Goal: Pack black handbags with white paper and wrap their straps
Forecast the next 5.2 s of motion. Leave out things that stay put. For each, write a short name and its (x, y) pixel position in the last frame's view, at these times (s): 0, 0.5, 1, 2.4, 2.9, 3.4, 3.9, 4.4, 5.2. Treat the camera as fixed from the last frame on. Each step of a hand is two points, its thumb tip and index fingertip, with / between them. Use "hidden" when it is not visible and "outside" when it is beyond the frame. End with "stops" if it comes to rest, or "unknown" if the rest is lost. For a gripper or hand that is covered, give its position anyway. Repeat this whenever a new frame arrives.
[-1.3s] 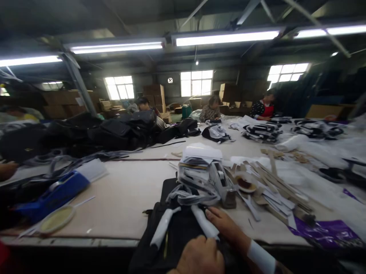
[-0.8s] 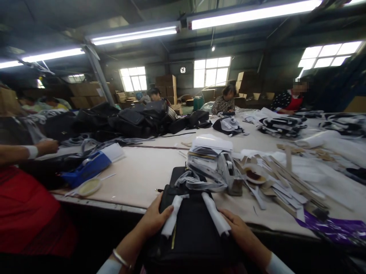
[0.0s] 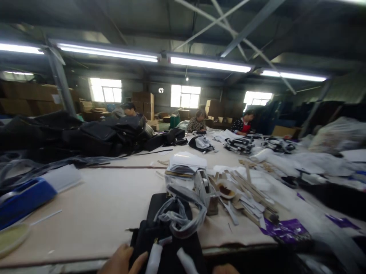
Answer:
plastic-wrapped bag strap: (182, 215) (188, 221) (184, 201) hidden hidden hidden outside (115, 258) (146, 216)

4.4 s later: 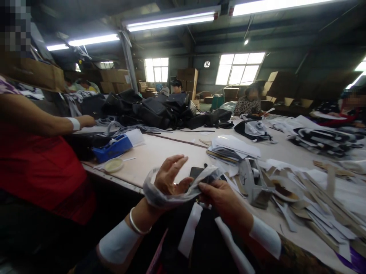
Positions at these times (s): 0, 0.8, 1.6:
plastic-wrapped bag strap: (174, 198) (195, 179) (203, 168)
left hand: (190, 180)/(190, 161) (198, 194)/(196, 197) (205, 171)/(206, 179)
right hand: (198, 183)/(199, 193) (202, 169)/(202, 179) (206, 156)/(213, 163)

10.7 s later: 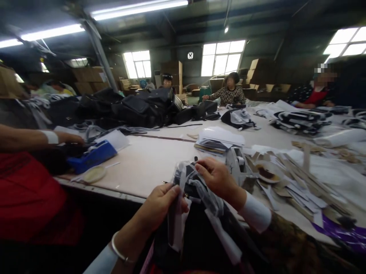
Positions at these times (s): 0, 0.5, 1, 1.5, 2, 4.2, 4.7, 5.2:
plastic-wrapped bag strap: (181, 181) (202, 160) (185, 163) (182, 158) (184, 162) hidden (203, 175) (197, 183)
left hand: (184, 185)/(185, 197) (194, 183)/(193, 197) (188, 151)/(190, 156) (190, 163)/(184, 171) (195, 179)/(193, 179) unknown
right hand: (195, 168)/(193, 170) (215, 121)/(209, 126) (183, 188)/(185, 197) (195, 183)/(194, 183) unknown

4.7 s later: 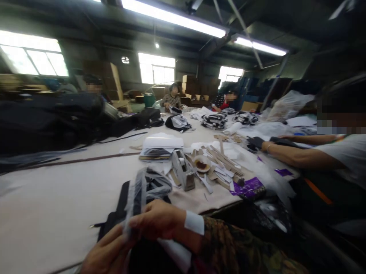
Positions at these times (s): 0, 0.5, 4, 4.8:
plastic-wrapped bag strap: (136, 202) (134, 212) outside (123, 251)
right hand: (127, 225)/(142, 227) (130, 246)/(126, 255) outside (118, 263)/(129, 267)

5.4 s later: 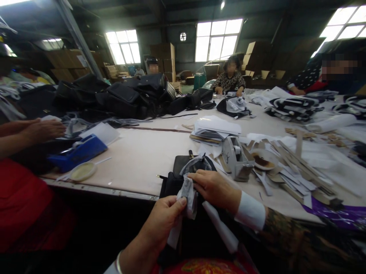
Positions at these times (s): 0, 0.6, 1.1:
plastic-wrapped bag strap: (188, 194) (180, 181) (192, 193)
left hand: (189, 198)/(185, 210) (183, 185)/(181, 195) (181, 204)/(180, 204)
right hand: (194, 186)/(188, 185) (191, 175)/(195, 184) (192, 190)/(197, 196)

